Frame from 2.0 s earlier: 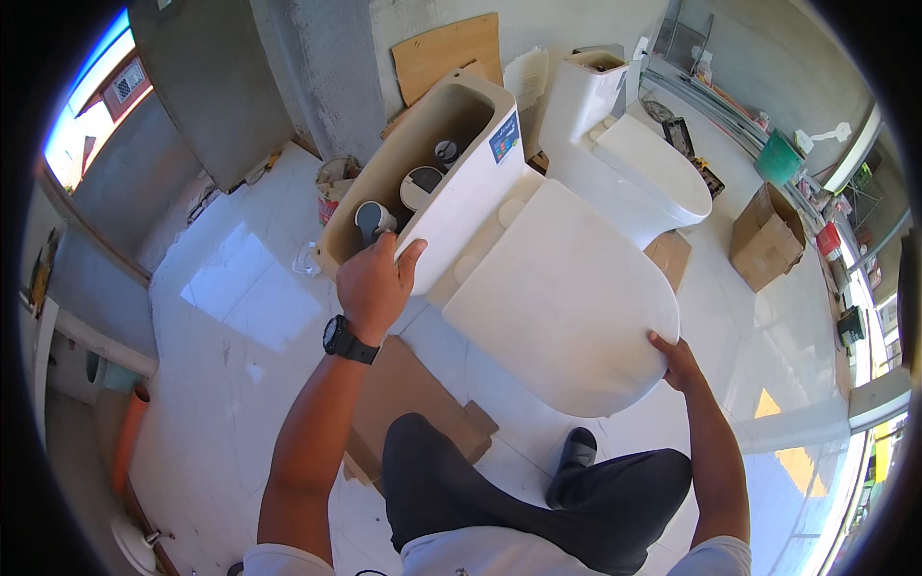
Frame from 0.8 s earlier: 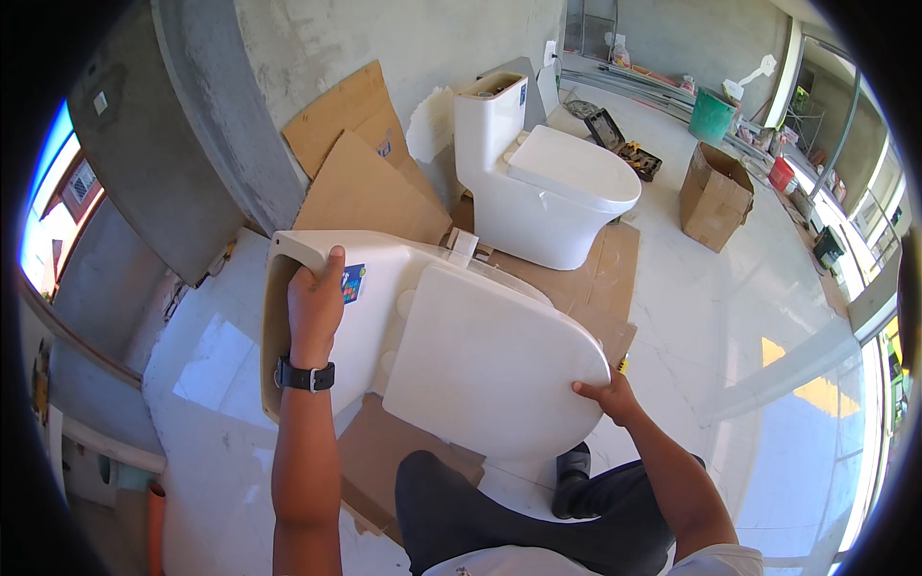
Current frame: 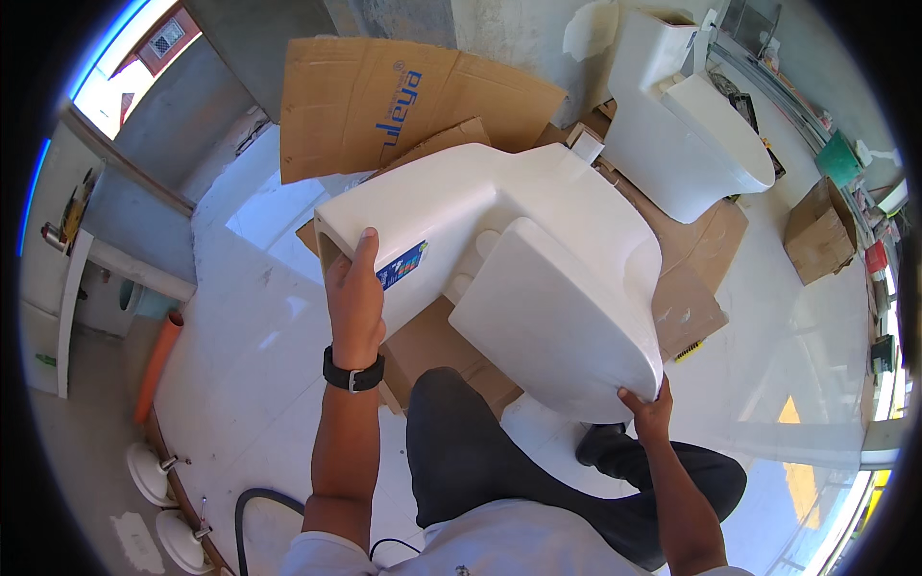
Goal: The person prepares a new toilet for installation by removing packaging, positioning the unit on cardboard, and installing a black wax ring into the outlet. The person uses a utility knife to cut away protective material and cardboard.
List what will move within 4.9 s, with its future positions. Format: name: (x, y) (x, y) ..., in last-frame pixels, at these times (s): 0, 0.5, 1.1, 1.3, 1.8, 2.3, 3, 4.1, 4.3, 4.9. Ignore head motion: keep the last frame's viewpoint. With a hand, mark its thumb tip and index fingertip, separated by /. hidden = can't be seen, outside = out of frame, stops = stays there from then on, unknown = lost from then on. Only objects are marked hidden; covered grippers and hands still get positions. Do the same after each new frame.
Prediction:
white one-piece toilet: (504, 259) (506, 270) (512, 280) (511, 282) (516, 288) (515, 282) (515, 292) (514, 291) (523, 288) (524, 276)
yellow and black utility knife: (687, 350) (687, 350) (687, 350) (687, 350) (687, 350) (687, 350) (679, 363) (712, 290) (688, 306) (712, 284)
left hand: (366, 230)/(379, 234) (339, 298)/(353, 296) (332, 326)/(347, 324) (333, 328)/(349, 328) (329, 330)/(342, 331) (328, 335)/(338, 334) (316, 336)/(328, 336) (320, 337)/(300, 344) (337, 310)/(307, 306) (624, 477)/(689, 399)
right hand: (620, 391)/(649, 364) (596, 411)/(634, 378) (587, 421)/(629, 387) (587, 422)/(630, 385) (585, 424)/(629, 386) (580, 427)/(626, 385) (680, 381)/(677, 367) (702, 303)/(705, 299) (679, 309)/(680, 309) (712, 310)/(702, 291)

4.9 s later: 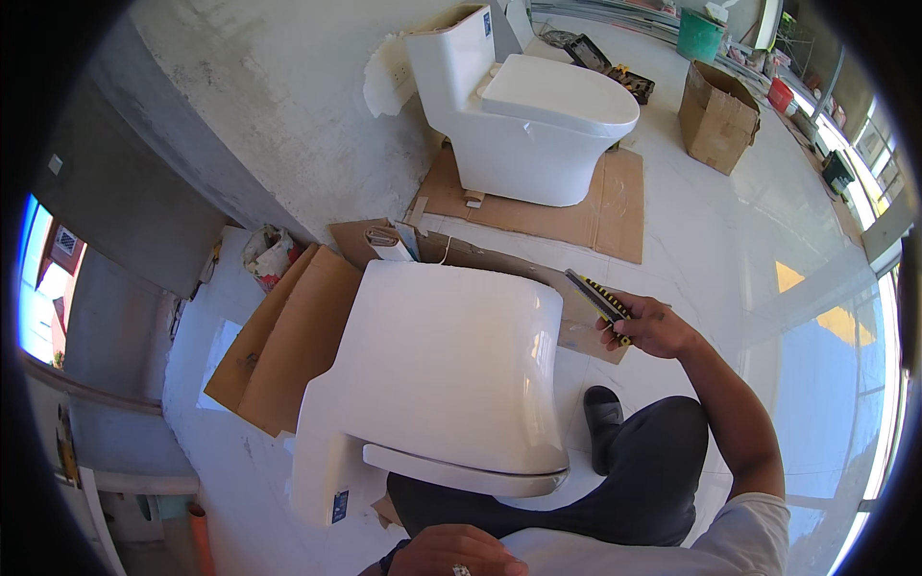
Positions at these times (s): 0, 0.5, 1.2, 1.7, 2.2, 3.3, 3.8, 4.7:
yellow and black utility knife: (602, 300) (494, 265) (449, 260) (430, 265) (437, 258) (457, 257) (500, 262) (483, 261)
left hand: outside outside (254, 461)/(238, 451) (278, 440)/(267, 440) (282, 436)/(272, 439) stops
right hand: (617, 324)/(599, 305) (506, 275)/(516, 278) (460, 266)/(462, 255) (439, 271)/(445, 266) (453, 269)/(456, 263) (463, 251)/(469, 248) (504, 259)/(508, 254) (494, 274)/(500, 266)

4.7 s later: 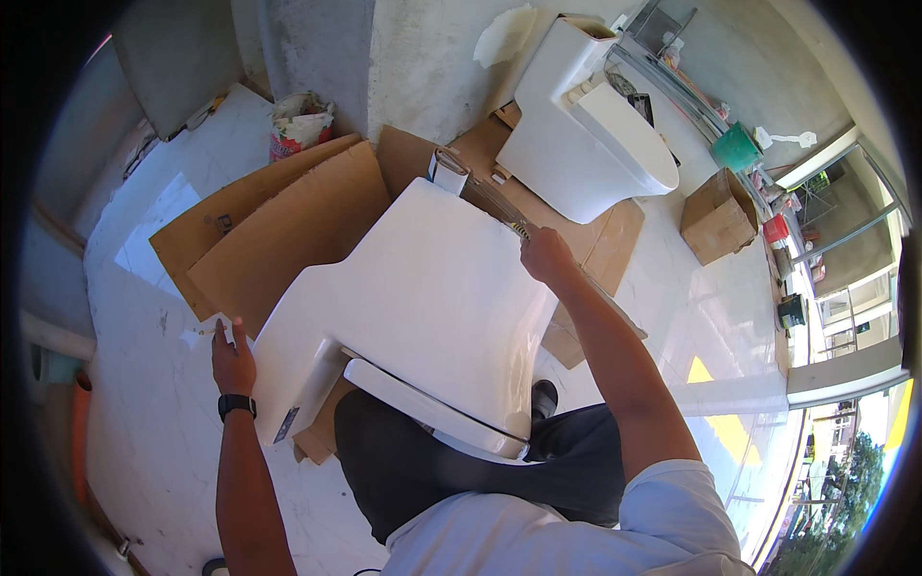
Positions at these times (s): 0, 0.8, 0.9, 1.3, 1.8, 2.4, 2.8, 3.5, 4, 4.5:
yellow and black utility knife: (521, 230) (558, 277) (568, 290) (558, 270) (565, 296) (549, 304) (557, 326) (538, 315) (523, 308) (520, 311)
left hand: (238, 319)/(218, 321) (232, 318)/(213, 319) (233, 318)/(213, 317) (290, 302)/(265, 278) (453, 338)/(418, 301) (447, 344)/(407, 305) stops
right hand: (527, 245)/(531, 241) (562, 289)/(564, 281) (571, 300)/(572, 291) (566, 285)/(565, 276) (574, 307)/(571, 295) (556, 321)/(556, 306) (567, 340)/(567, 328) (545, 328)/(545, 315) (532, 320)/(528, 312) (526, 323)/(524, 314)

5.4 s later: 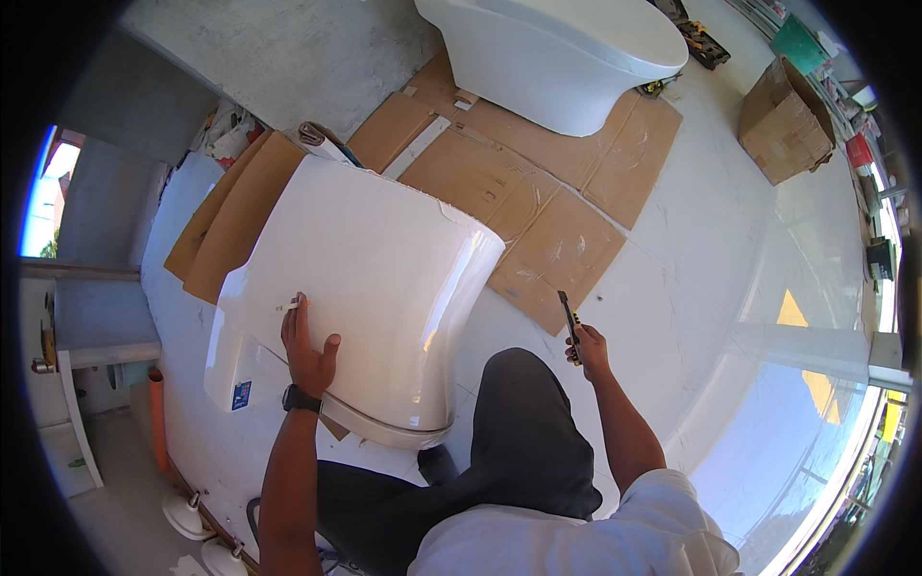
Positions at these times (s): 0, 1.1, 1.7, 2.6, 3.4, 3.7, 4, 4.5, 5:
yellow and black utility knife: (572, 325) (477, 122) (292, 247) (306, 257) stops
large brown cardboard sheets: (230, 213) (230, 213) (230, 213) (242, 244) (210, 135) (306, 83) (341, 82) (377, 59) (393, 78)
left hand: (339, 335)/(300, 296) (357, 322)/(308, 288) (348, 325)/(289, 300) (349, 302)/(282, 321) (318, 315)/(261, 330) stops
right hand: (575, 324)/(570, 327) (461, 134)/(488, 148) (316, 248)/(311, 229) (262, 195)/(230, 186) (223, 77)/(214, 65) (338, 31)/(341, 25) (392, 40)/(394, 36) (426, 45)/(426, 44) (429, 44)/(434, 42)

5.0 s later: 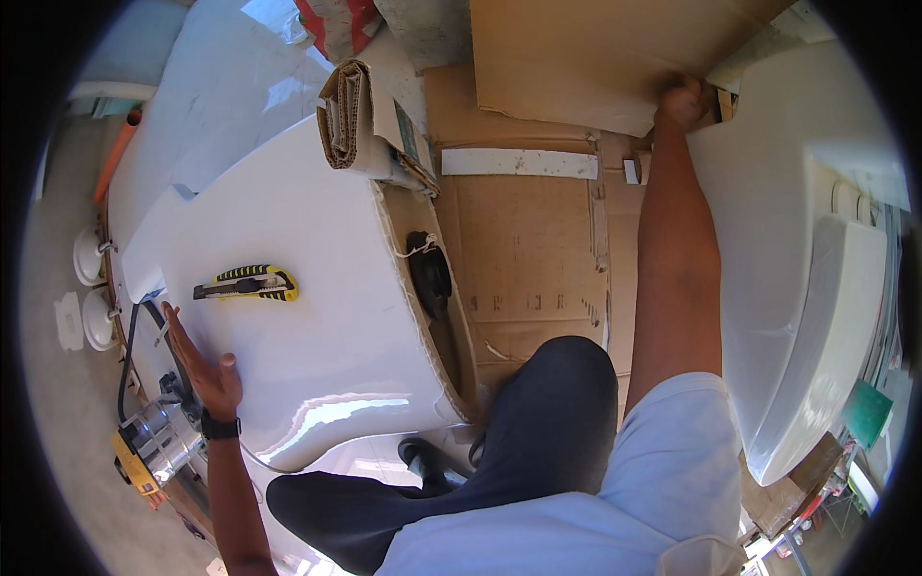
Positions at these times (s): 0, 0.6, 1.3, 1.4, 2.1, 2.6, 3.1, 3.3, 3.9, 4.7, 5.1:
large brown cardboard sheets: (605, 55) (562, 123) stops
right hand: (685, 73)/(691, 74) (471, 284)/(472, 252) (434, 319)/(438, 284) (435, 318)/(439, 285) (451, 314)/(452, 278) (450, 302)/(444, 284) (469, 299)/(458, 271) (450, 296)/(443, 273) (456, 287)/(444, 274) (435, 324)/(439, 287) (438, 316)/(442, 290)

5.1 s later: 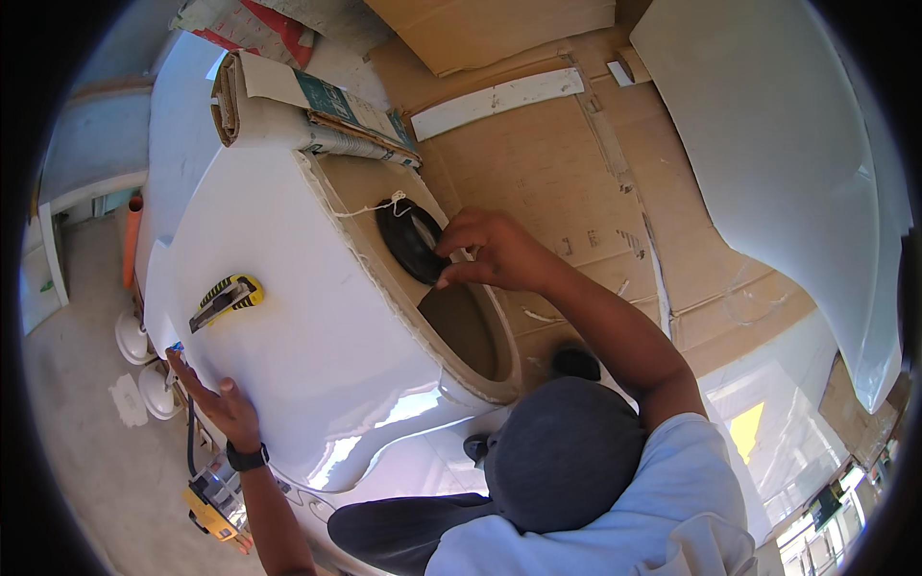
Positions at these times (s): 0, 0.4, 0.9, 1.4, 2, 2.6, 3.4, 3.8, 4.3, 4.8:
thin white sealant strip: (375, 207) (375, 207) (375, 207) (375, 207) (375, 207) (379, 184) (421, 75) (446, 94) hidden hidden
folded cardboard pad: (303, 109) (303, 109) (303, 109) (303, 109) (303, 109) (303, 109) (303, 109) (303, 109) (303, 109) (318, 121)
left hand: (224, 383)/(167, 354) (223, 378)/(166, 354) (225, 379)/(167, 356) (221, 382)/(168, 356) (223, 384)/(169, 356) (227, 385)/(169, 356) (239, 350)/(179, 340) (236, 348)/(180, 345) (234, 358)/(178, 362) (226, 356)/(173, 368)
right hand: (446, 288)/(443, 258) (453, 285)/(438, 253) (431, 286)/(435, 262) (445, 264)/(435, 240) (414, 255)/(426, 243) (413, 177)/(411, 166) outside (563, 34)/(585, 26) (309, 42)/(349, 54) (273, 79)/(304, 75)

